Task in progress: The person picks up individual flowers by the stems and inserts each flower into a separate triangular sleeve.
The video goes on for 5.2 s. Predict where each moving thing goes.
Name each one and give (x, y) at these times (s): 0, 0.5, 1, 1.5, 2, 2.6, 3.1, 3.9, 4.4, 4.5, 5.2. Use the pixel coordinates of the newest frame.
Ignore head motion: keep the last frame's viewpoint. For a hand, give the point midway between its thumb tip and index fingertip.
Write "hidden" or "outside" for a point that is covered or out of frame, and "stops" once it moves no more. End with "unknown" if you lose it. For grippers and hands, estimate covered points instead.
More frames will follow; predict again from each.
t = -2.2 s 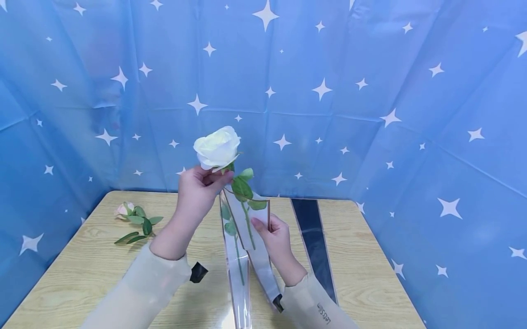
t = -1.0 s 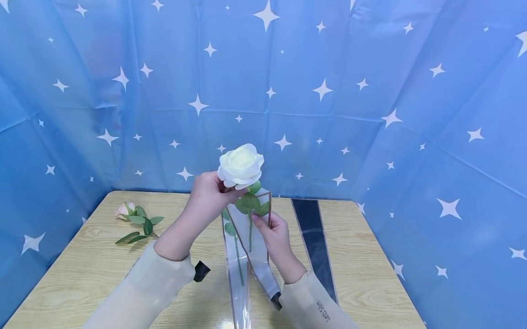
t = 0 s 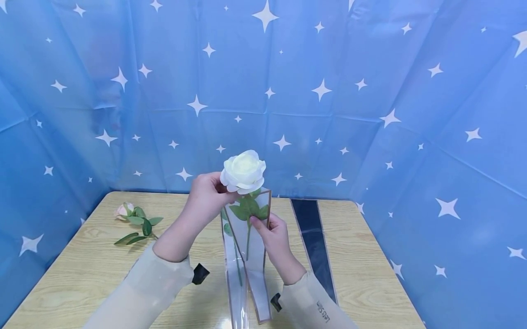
left hand: (247, 190) (250, 189) (249, 188) (247, 192) (245, 182) (244, 164) (253, 178) (253, 177) (252, 182) stops

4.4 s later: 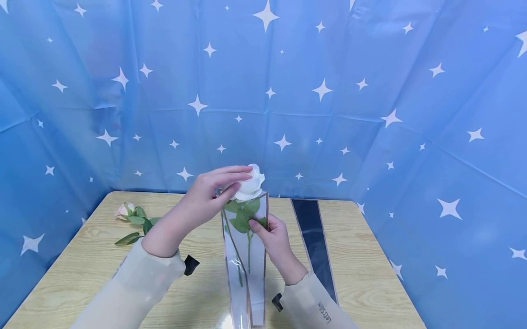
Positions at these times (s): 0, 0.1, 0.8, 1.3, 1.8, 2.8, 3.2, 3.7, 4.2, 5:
left hand: (252, 182) (253, 183) (253, 182) (246, 172) (251, 180) (251, 182) (253, 179) (255, 177) (258, 183) (259, 187)
right hand: (256, 218) (256, 218) (257, 217) (261, 216) (258, 219) (266, 209) (267, 205) (271, 199) stops

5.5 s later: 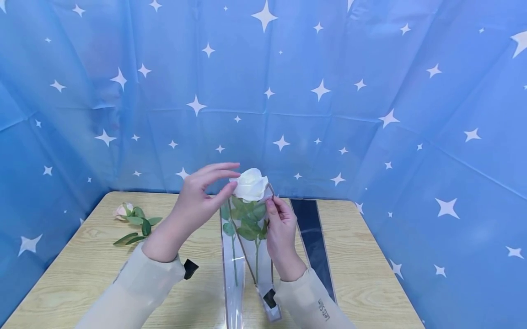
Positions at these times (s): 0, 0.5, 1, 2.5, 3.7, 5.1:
left hand: (244, 182) (237, 195) (236, 195) (248, 207) (256, 198) (265, 193)

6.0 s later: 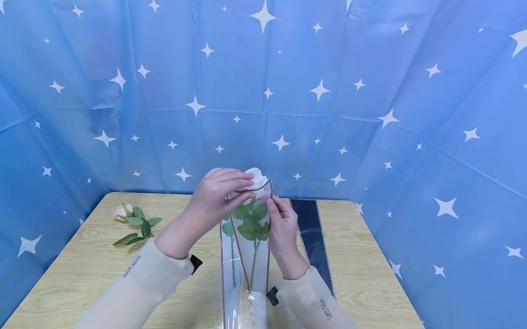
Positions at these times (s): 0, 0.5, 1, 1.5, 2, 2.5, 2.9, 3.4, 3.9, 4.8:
white rose: (253, 218) (253, 221) (250, 221) (250, 225) (251, 220) (254, 216) (255, 214) (249, 211) (249, 210) (272, 180)
clear sleeve with white backing: (254, 243) (254, 243) (251, 241) (251, 239) (252, 236) (253, 231) (255, 230) (248, 227) (248, 225) (272, 192)
left hand: (260, 189) (262, 194) (261, 192) (262, 192) (265, 185) (256, 171) (246, 193) (239, 191) (237, 188) (256, 251)
right hand: (274, 198) (275, 195) (274, 193) (274, 190) (277, 184) (280, 180) (283, 179) (278, 185) (273, 199) (296, 167)

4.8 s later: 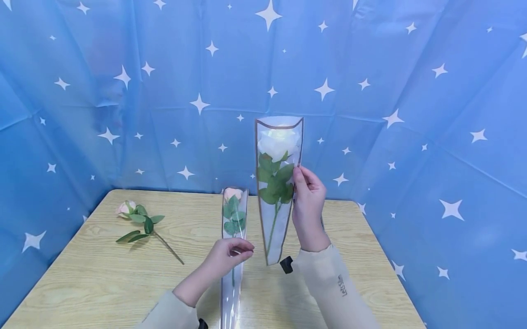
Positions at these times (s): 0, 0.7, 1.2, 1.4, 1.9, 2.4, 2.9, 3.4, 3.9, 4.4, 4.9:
white rose: (276, 179) (266, 186) (260, 214) (258, 220) (257, 228) stops
clear sleeve with white backing: (276, 192) (264, 206) (257, 236) (255, 243) (254, 250) stops
left hand: (259, 251) (260, 270) (250, 286) (249, 289) (249, 290) (251, 288) (248, 287) (248, 286) (209, 254) (157, 236) (163, 242)
right hand: (301, 167) (289, 169) (280, 199) (277, 208) (277, 220) (275, 220) (275, 222) (279, 221) (303, 222) (332, 233) (325, 238)

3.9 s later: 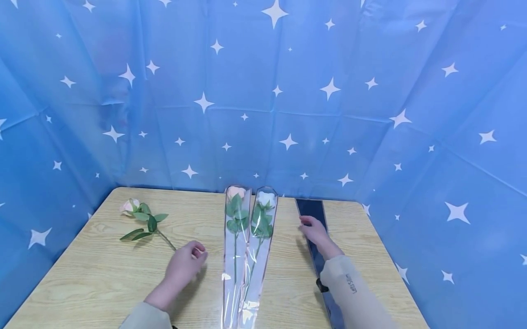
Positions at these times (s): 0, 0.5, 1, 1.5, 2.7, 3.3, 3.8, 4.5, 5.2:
pale pink rose: (151, 224) (151, 224) (150, 224) (144, 225) (142, 226) (141, 226) (141, 225) (153, 197) (178, 176)
black triangular sleeve: (318, 249) (318, 249) (315, 243) (318, 244) (322, 247) (298, 231) (303, 247) (297, 238) (277, 245)
left hand: (212, 254) (160, 235) (166, 241) (164, 241) (164, 241) (162, 241) (162, 241) (176, 217) (201, 206)
right hand: (307, 222) (335, 234) (329, 239) (329, 239) (336, 211) (316, 199) (310, 205) (309, 202) (291, 203)

